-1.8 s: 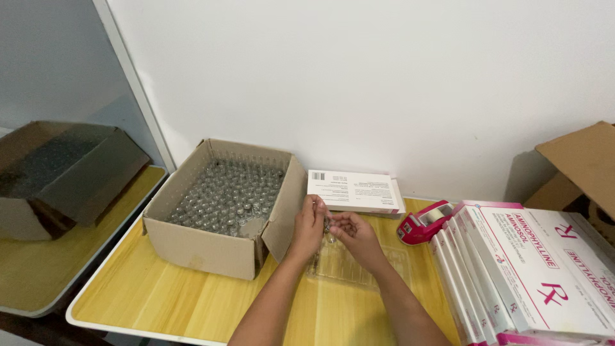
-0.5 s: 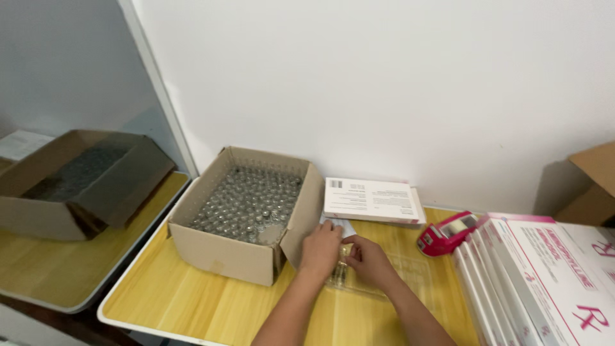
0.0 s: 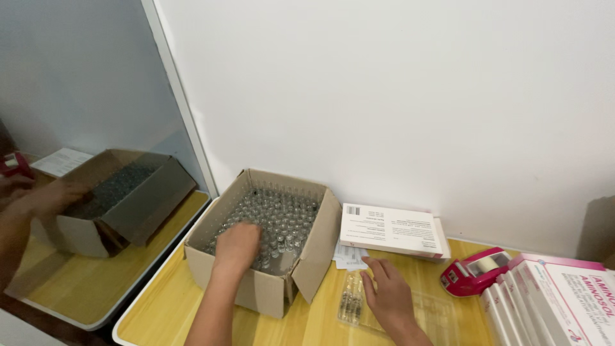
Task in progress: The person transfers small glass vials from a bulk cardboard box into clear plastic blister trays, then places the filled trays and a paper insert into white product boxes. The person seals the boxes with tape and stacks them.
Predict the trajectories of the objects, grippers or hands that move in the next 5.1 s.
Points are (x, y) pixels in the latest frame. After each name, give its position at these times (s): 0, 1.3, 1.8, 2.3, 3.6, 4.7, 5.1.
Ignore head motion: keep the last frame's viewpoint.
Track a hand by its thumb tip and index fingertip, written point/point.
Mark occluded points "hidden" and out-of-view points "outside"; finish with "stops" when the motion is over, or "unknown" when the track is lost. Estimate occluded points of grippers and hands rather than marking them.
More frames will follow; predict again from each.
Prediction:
small glass vial: hidden (374, 285) (365, 303) stops
left hand: (252, 238)/(253, 238) (377, 255)/(367, 257) (268, 245)/(269, 243) (266, 234)/(255, 234) (370, 301)/(365, 277) (250, 250)/(245, 241) (277, 211)/(269, 212)
right hand: (363, 274)/(365, 257) (366, 298)/(370, 274) (369, 297)/(368, 273) (363, 286)/(365, 265) (381, 301)/(383, 277) (372, 277)/(376, 261) (374, 269)/(376, 258)

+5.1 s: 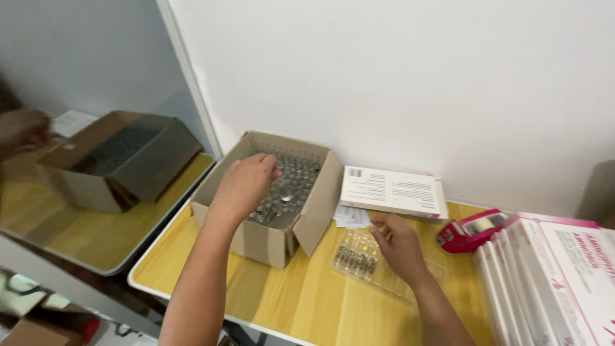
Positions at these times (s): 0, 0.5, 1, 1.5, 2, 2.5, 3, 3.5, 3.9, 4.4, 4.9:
small glass vial: (283, 187) (384, 240) (384, 262) (379, 266) stops
small glass vial: hidden hidden hidden hidden hidden hidden (401, 234) (403, 267) (397, 269) (396, 269) (389, 267)
left hand: (274, 173)/(267, 174) (392, 222)/(382, 225) (386, 233)/(380, 228) (279, 203)/(278, 199) (290, 213)/(293, 210) (282, 209)/(282, 200) (396, 241)/(396, 230) (383, 254)/(386, 239) (391, 255)/(387, 234) (401, 274)/(392, 231) (285, 228)/(282, 217)
right hand: (371, 231)/(373, 220) (383, 242)/(385, 236) (389, 263)/(389, 248) (380, 247)/(386, 234) (376, 249)/(381, 237) (374, 249)/(380, 238) (401, 225)/(398, 214) (401, 239)/(402, 243) (398, 252)/(406, 251) (400, 251)/(407, 245) (376, 236)/(383, 237)

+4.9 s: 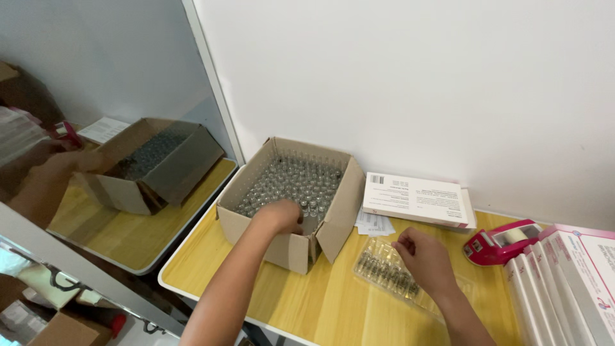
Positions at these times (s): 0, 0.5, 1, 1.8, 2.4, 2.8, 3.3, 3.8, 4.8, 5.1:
small glass vial: hidden hidden hidden (353, 200) (433, 258) (419, 275) (411, 274) stops
small glass vial: hidden hidden hidden hidden hidden hidden hidden hidden (395, 242) (421, 271)
left hand: (301, 233)/(298, 222) (302, 233)/(312, 233) (308, 227)/(315, 223) (343, 190)/(340, 189) (410, 263)/(406, 246) (395, 248)/(388, 236) (396, 249)/(388, 237) (334, 205)/(337, 202) (391, 229)/(392, 223) (415, 231)/(407, 223)
right hand: (394, 244)/(401, 245) (392, 247)/(400, 248) (392, 247)/(400, 247) (393, 234)/(396, 229) (422, 254)/(426, 235) (410, 260)/(419, 252) (411, 266)/(416, 243) (401, 245)/(409, 234) (390, 244)/(393, 235) (418, 253)/(422, 256)

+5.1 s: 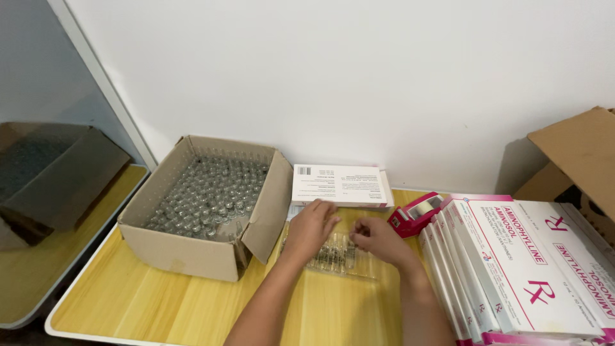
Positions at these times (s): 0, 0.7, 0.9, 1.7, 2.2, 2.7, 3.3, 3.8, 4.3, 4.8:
small glass vial: hidden hidden hidden hidden (242, 196) (364, 245) (365, 262) stops
left hand: (341, 215)/(334, 209) (329, 215)/(331, 219) (329, 212)/(331, 216) (207, 211)/(197, 204) (235, 190)/(221, 188) (352, 218)/(346, 218) (341, 225)/(339, 222) (253, 196)/(248, 194) (198, 212)/(189, 206) (301, 203)/(290, 200)
right hand: (348, 236)/(352, 237) (355, 233)/(361, 222) (350, 228)/(355, 220) (339, 232)/(343, 223) (329, 229)/(331, 218) (356, 232)/(359, 233) (369, 249)/(364, 232) (370, 248)/(368, 233) (362, 249)/(364, 232) (336, 232)/(334, 212)

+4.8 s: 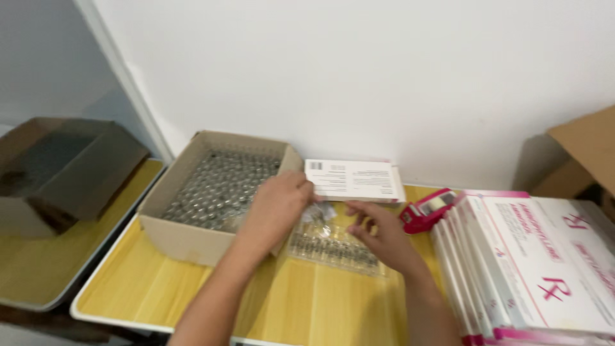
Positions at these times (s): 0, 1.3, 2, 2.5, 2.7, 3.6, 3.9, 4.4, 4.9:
white product box: (351, 181) (351, 181) (351, 181) (351, 181) (351, 181) (354, 183) (363, 165) (306, 321) (331, 308)
small glass vial: (318, 213) (386, 268) stops
left hand: (314, 199)/(304, 196) (357, 226)/(360, 223) (355, 212)/(366, 208) (359, 218)/(365, 220) (360, 218)/(371, 226) (338, 203)/(348, 180) (336, 185)/(343, 169) (293, 337)/(288, 320) (315, 336)/(316, 314)
right hand: (348, 229)/(347, 209) (373, 231)/(376, 221) (362, 214)/(364, 209) (363, 219)/(368, 218) (363, 220)/(368, 219) (364, 234)/(363, 232) (364, 234)/(364, 228) (368, 219)/(367, 214) (318, 212)/(316, 204)

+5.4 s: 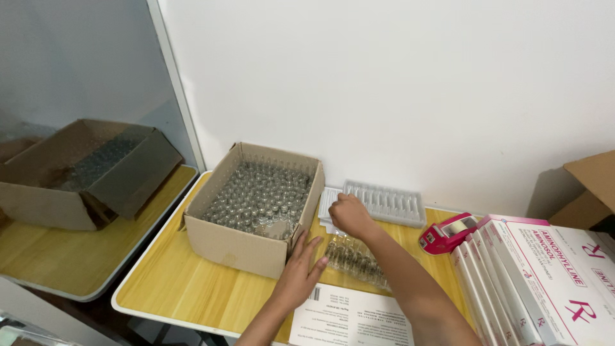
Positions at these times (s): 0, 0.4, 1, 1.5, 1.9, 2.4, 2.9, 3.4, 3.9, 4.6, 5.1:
white product box: (352, 318) (352, 318) (352, 318) (352, 318) (352, 318) (345, 308) (327, 303) (331, 307) (336, 309) (332, 296) (334, 293)
folded paper insert: (330, 210) (354, 219) (371, 241) (359, 227) (367, 250) (364, 249) (368, 250) (378, 254) stops
left hand: (327, 257)/(317, 234) (362, 248)/(334, 203) (368, 221)/(376, 235) (352, 213)/(365, 223) (374, 242)/(375, 227) outside/(401, 309) outside/(388, 337) outside outside (383, 341)/(393, 290) (406, 323)/(386, 277)
right hand: (335, 213)/(337, 219) (370, 212)/(370, 213) (396, 225)/(393, 228) (404, 222)/(396, 229) (377, 248)/(381, 235) (365, 269)/(368, 245) (369, 267)/(370, 239) (388, 302)/(390, 290) (393, 288)/(394, 280) (397, 292)/(400, 271) (399, 284)/(405, 264)

